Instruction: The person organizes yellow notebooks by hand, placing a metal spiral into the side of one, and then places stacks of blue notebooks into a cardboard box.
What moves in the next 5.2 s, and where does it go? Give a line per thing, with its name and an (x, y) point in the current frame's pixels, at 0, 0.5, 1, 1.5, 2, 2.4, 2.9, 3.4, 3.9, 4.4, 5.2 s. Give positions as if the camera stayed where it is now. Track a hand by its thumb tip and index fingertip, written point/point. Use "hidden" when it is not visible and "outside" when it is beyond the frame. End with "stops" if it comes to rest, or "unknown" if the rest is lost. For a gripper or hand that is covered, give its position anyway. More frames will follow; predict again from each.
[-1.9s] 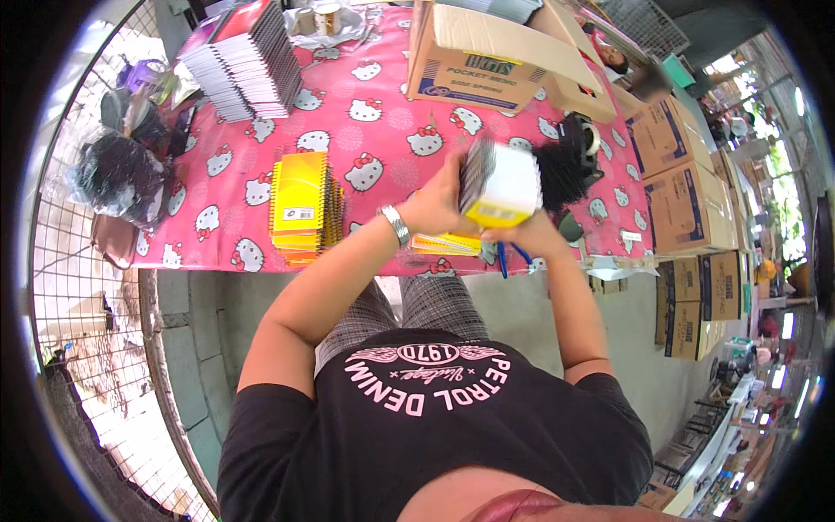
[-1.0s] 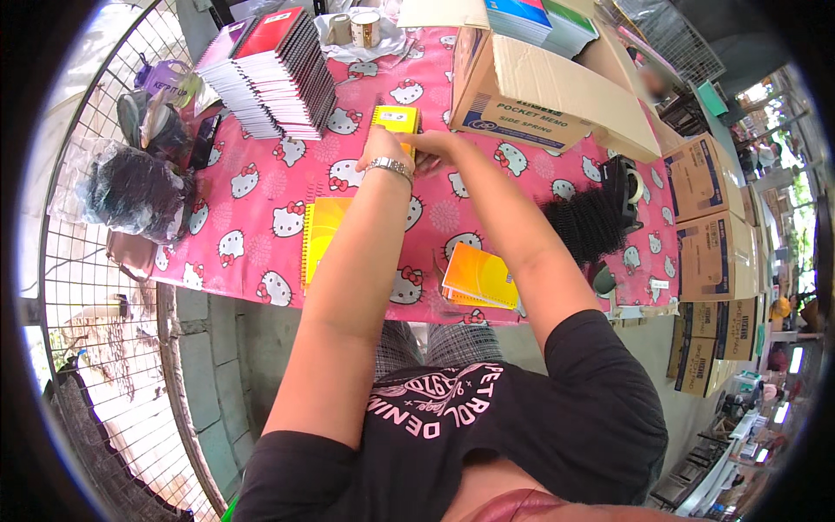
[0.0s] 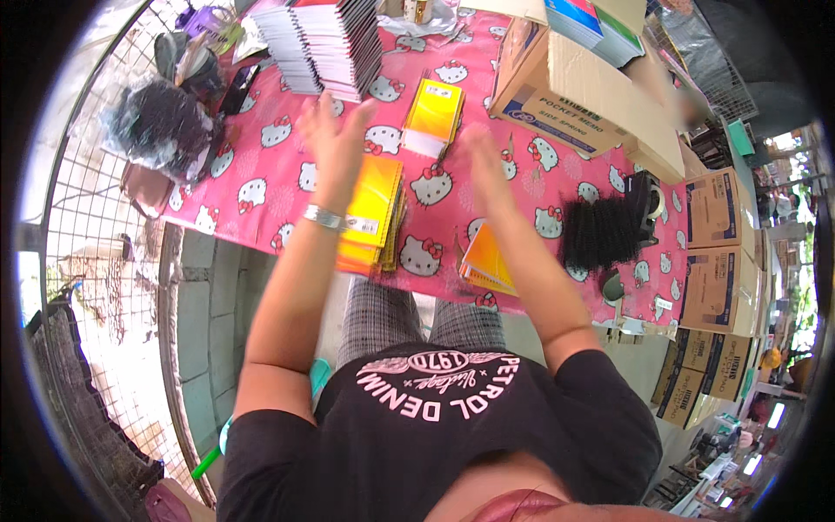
stack of yellow spiral notebooks: (370, 206) (401, 190) (460, 180) (550, 252) (554, 260) (549, 260) (480, 104) (458, 133) (463, 80) (455, 95) (450, 100)
left hand: (369, 111)/(353, 111) (408, 165)/(392, 187) (459, 175)/(437, 144) (528, 273)/(537, 213) (536, 289)/(543, 221) (528, 291)/(532, 221) (479, 87)/(465, 108) (449, 152)/(461, 91) (450, 65)/(452, 77) (441, 76)/(443, 88) (346, 177)/(348, 176)
right hand: (465, 136)/(466, 131) (410, 191)/(396, 191) (476, 187)/(465, 167) (521, 281)/(575, 237) (521, 285)/(556, 250) (516, 286)/(546, 250) (492, 109)/(491, 108) (473, 145)/(476, 49) (468, 79)/(458, 85) (476, 81)/(461, 96) (421, 199)/(416, 203)

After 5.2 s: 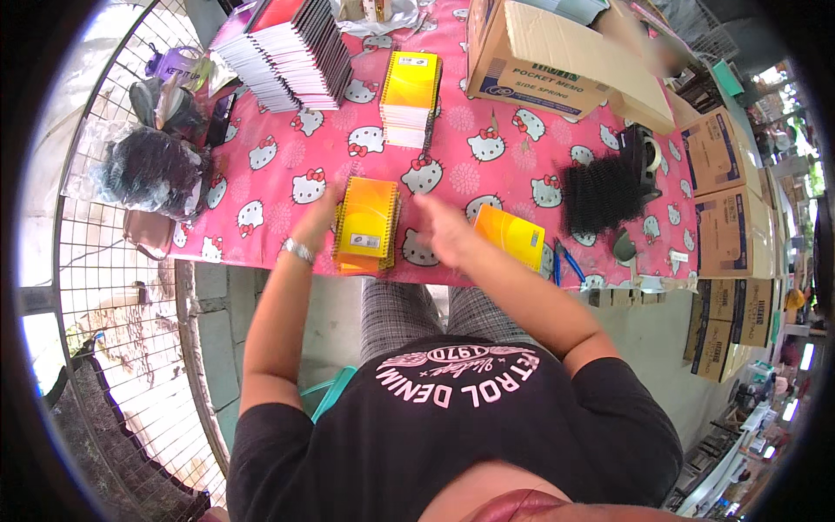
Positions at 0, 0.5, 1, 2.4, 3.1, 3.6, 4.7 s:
stack of yellow spiral notebooks: (367, 223) (403, 242) (589, 233) (545, 235) (429, 206) (425, 45) (432, 58)
left hand: (342, 182)/(344, 181) (386, 230)/(395, 218) (549, 254)/(551, 189) (524, 270)/(516, 216) (409, 231)/(433, 142) (407, 34)/(409, 47) (434, 33)/(439, 48)
right hand: (417, 190)/(415, 196) (403, 231)/(420, 224) (556, 261)/(599, 216) (525, 268)/(556, 217) (437, 243)/(438, 137) (412, 51)/(443, 77) (464, 15)/(445, 31)

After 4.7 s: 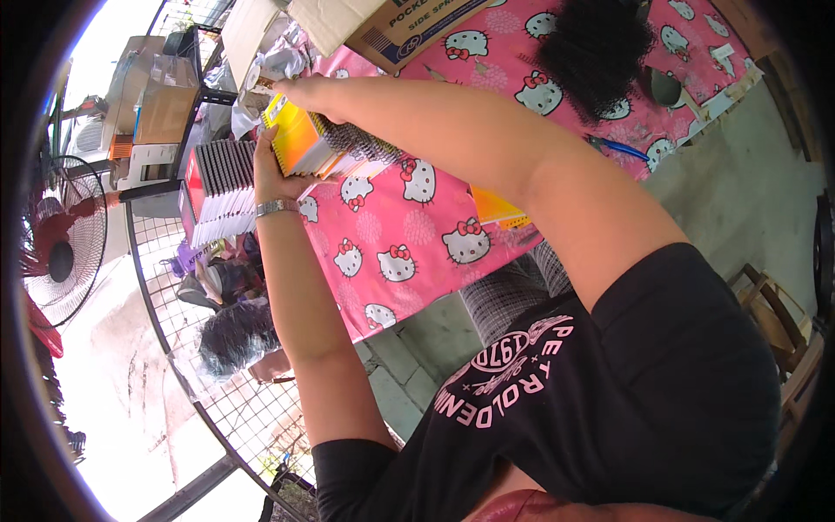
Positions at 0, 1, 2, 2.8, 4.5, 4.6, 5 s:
yellow-orange pocket notebook: (496, 205) (504, 188) (506, 149) (505, 155) (503, 168) (502, 169) (501, 176)
left hand: (275, 122)/(299, 115) (511, 238)/(519, 212) (485, 220)/(489, 200) (496, 223)/(498, 207) (508, 212)/(502, 194) (507, 208)/(503, 192) (513, 182)/(507, 172)
right hand: (272, 83)/(288, 98) (539, 62)/(529, 41) (533, 186)/(510, 166) (545, 205)/(525, 194) (536, 188)/(527, 179) (535, 186)/(528, 178) (542, 178)/(529, 164)

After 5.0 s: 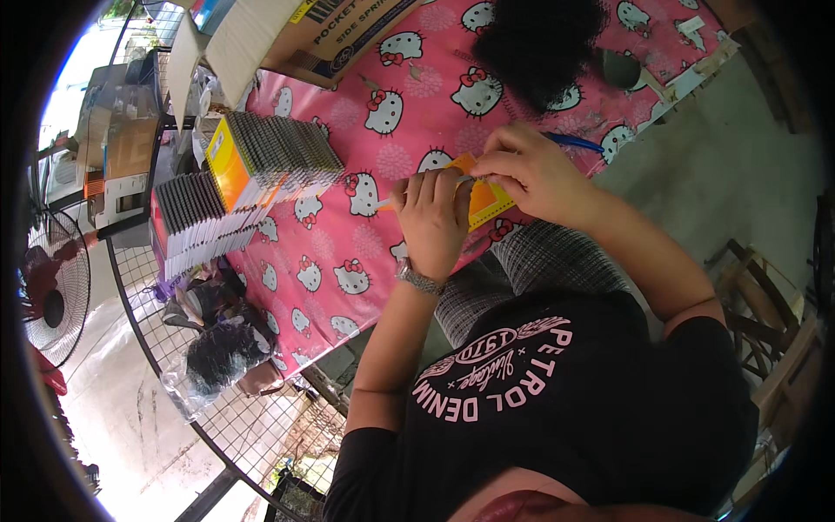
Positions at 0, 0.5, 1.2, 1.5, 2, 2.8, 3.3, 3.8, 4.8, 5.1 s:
yellow-orange pocket notebook: (444, 180) (465, 194) (451, 201) (462, 201) (467, 198) (457, 182) (451, 182) (453, 169) (349, 256) (358, 276)
blue-handled pliers: (569, 142) (569, 142) (569, 142) (569, 142) (569, 142) (569, 142) (540, 156) (454, 229) (556, 149) (562, 151)
dark green rubber pad: (620, 69) (620, 69) (577, 65) (489, 183) (496, 169) (627, 70) (638, 81) stops
black metal spiral coil: (470, 180) (503, 191) (499, 205) (499, 209) (507, 204) (448, 162) (433, 168) (436, 163) (331, 269) (342, 285)
left hand: (464, 182)/(457, 172) (472, 184)/(467, 166) (462, 193)/(441, 181) (474, 193)/(445, 180) (471, 190)/(439, 173) (413, 176)/(406, 169) (407, 183)/(401, 170) (411, 196)/(407, 180) (346, 276)/(337, 280) (426, 231)/(411, 219)
right hand: (494, 179)/(477, 165) (487, 179)/(480, 147) (564, 82)/(569, 58) (480, 187)/(464, 174) (478, 186)/(457, 175) (587, 58)/(612, 45) (532, 184)/(542, 134) (461, 251)/(446, 206) (550, 155)/(552, 122) (501, 77)/(500, 63)

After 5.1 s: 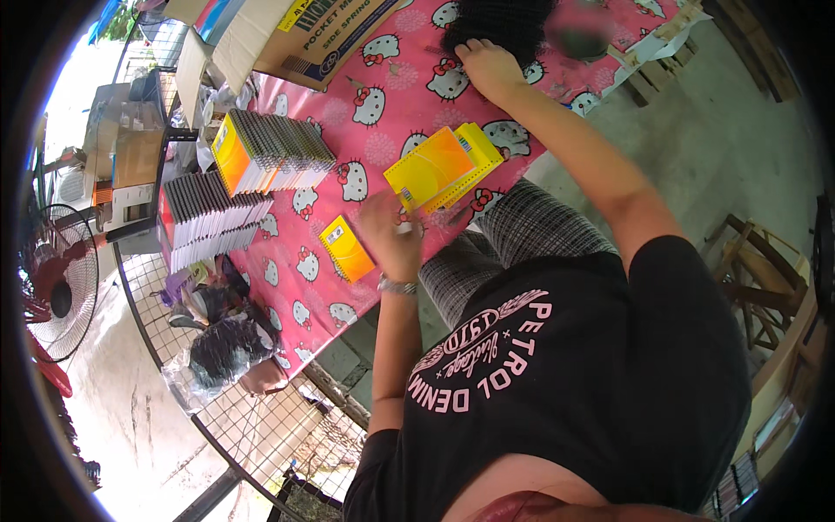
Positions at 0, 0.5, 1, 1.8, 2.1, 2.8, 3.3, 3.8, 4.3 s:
yellow-orange pocket notebook: (429, 168) (433, 184) (428, 186) (435, 160) (427, 167) (424, 167) (434, 170) (422, 178) (432, 167)
dark green rubber pad: (581, 40) (581, 40) (581, 40) (581, 40) (581, 40) (581, 40) (581, 40) (559, 36) (471, 125)
black metal spiral coil: (453, 64) (449, 113) hidden hidden (455, 153) (458, 158) (467, 162) (460, 166) (458, 154)
left hand: (409, 212)/(393, 201) (444, 208)/(448, 186) (408, 195)/(421, 184) (426, 167)/(419, 154) (437, 166)/(428, 155) (439, 165)/(432, 155) (446, 170)/(443, 154) (440, 174)/(422, 162) (434, 168)/(418, 157)
right hand: (466, 67)/(464, 55) (469, 120)/(450, 105) (459, 197)/(447, 176) (449, 185)/(447, 137) (464, 152)/(446, 144) (467, 158)/(447, 149) (465, 163)/(454, 140) (553, 50)/(560, 32) (475, 131)/(447, 131)

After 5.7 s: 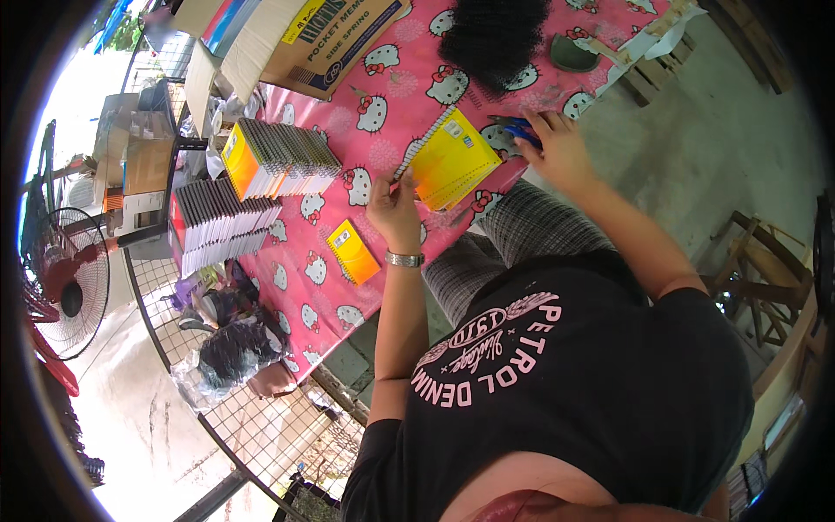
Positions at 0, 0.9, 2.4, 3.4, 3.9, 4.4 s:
yellow-orange pocket notebook: (436, 154) (378, 190) (357, 246) stops
yellow-orange pocket notebook: (470, 163) (470, 163) (445, 153) (425, 157) (444, 171) (441, 170)
blue-handled pliers: (521, 130) (482, 146) (538, 121) stops
dark green rubber pad: (573, 54) (573, 54) (573, 54) (577, 47) (474, 141) (472, 133)
black metal spiral coil: (421, 141) (375, 192) (371, 237) stops
black metal spiral coil: hidden hidden (465, 151) (503, 158) (508, 167) (460, 165)
left hand: (407, 171)/(402, 169) (354, 226)/(349, 214) (447, 165)/(436, 155) (457, 168)/(441, 155) (461, 176)/(443, 161) (461, 175)/(441, 158)
right hand: (515, 149)/(518, 113) (495, 172)/(483, 136) (478, 153)/(460, 144) (563, 60)/(566, 39) (475, 162)/(460, 153) (472, 161)/(458, 155)

